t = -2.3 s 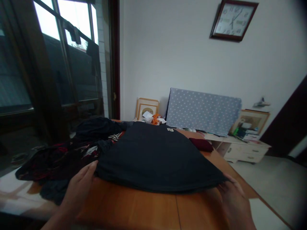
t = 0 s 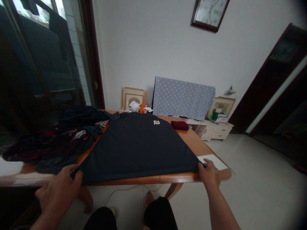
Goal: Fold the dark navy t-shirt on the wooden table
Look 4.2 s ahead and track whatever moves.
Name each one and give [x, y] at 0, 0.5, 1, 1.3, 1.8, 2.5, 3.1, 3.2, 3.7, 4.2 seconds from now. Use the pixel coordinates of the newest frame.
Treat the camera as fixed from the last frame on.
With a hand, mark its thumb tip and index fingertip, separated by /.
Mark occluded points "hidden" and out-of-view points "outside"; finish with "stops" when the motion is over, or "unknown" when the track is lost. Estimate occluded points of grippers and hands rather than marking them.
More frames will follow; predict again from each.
dark navy t-shirt: [140, 147] [139, 151] [142, 170] [143, 185] [139, 192] [139, 167] [136, 170] [136, 170] [142, 162] [142, 152]
right hand: [201, 163]/[205, 160] [207, 170]/[211, 165] [230, 199]/[232, 192] [241, 222]/[241, 211] outside [184, 183]/[185, 172] [183, 183]/[184, 173] [187, 177]/[187, 170] [192, 157]/[190, 156] [183, 140]/[182, 142]

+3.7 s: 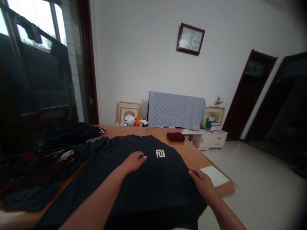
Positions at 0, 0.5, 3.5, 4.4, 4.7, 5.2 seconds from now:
dark navy t-shirt: [137, 182] [137, 170] [137, 166] stops
left hand: [146, 157]/[145, 157] [158, 158]/[157, 156] [151, 148]/[151, 149] stops
right hand: [191, 172]/[189, 170] [181, 152]/[180, 155] [192, 145]/[193, 145] [178, 145]/[179, 147] [184, 141]/[185, 139] [181, 159]/[181, 156]

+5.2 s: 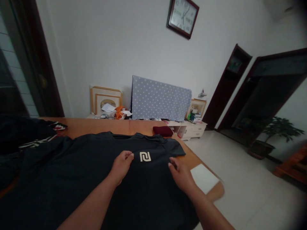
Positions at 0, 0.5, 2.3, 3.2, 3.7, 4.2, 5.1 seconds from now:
dark navy t-shirt: [113, 182] [101, 212] outside [106, 213] [107, 204] [107, 205] [107, 209]
left hand: [135, 154]/[133, 154] [136, 160]/[135, 159] outside outside [34, 173]/[18, 168] [2, 169]/outside outside
right hand: [170, 164]/[170, 159] [167, 179]/[169, 169] [187, 193]/[186, 184] [147, 189]/[148, 187] stops

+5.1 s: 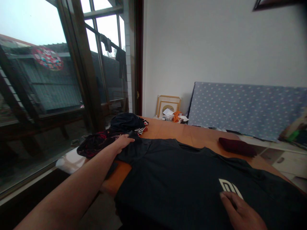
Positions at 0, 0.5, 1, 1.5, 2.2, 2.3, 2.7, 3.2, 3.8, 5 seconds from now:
dark navy t-shirt: [180, 188] [179, 189] [183, 191] [180, 190] [183, 190] [183, 190] [182, 182] [185, 183] [185, 182] [182, 179]
left hand: [136, 140]/[134, 140] [151, 139]/[147, 138] [142, 147]/[142, 149] unknown
right hand: [223, 198]/[221, 196] [223, 196]/[221, 196] [223, 196]/[221, 195] [223, 196]/[221, 196] [223, 195]/[220, 196] [223, 195]/[220, 196] [222, 167]/[220, 172] [200, 145]/[205, 146] [205, 143]/[204, 143] [182, 139]/[181, 138]

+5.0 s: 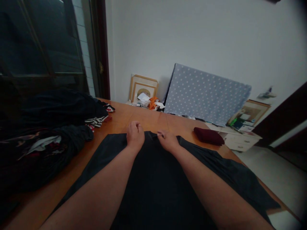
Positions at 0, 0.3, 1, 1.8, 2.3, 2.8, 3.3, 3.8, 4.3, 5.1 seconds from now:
dark navy t-shirt: [156, 190] [156, 191] [153, 188] [154, 189] [156, 190] [151, 193] [147, 220] [149, 223] [163, 221] [165, 183]
left hand: [139, 126]/[141, 124] [140, 128]/[142, 129] [134, 132]/[135, 127] [139, 135]/[140, 134] [138, 118]/[138, 121] [135, 108]/[137, 111] [96, 119]/[102, 122] [105, 186]/[107, 162] [122, 166]/[119, 152] [193, 145]/[191, 143]
right hand: [158, 134]/[156, 132] [147, 140]/[148, 133] [149, 134]/[147, 133] [154, 125]/[154, 128] [145, 151]/[141, 143] [134, 163]/[131, 155] [134, 165]/[132, 156] [135, 168]/[134, 157] [185, 189]/[177, 176] [215, 149]/[213, 146]

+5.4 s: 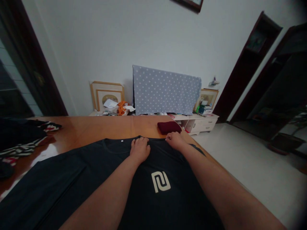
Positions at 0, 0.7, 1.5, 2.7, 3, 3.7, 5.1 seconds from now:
dark navy t-shirt: [122, 194] [121, 194] [125, 187] stops
left hand: [149, 145]/[149, 141] [153, 146]/[149, 141] [153, 146]/[148, 140] [158, 145]/[155, 142] [170, 162]/[168, 160] [161, 144]/[158, 149] [166, 157]/[165, 152]
right hand: [167, 139]/[167, 140] [174, 134]/[174, 136] [198, 145]/[197, 146] [200, 159]/[201, 157] [205, 159]/[202, 162] [206, 168]/[208, 176] [189, 175]/[190, 176]

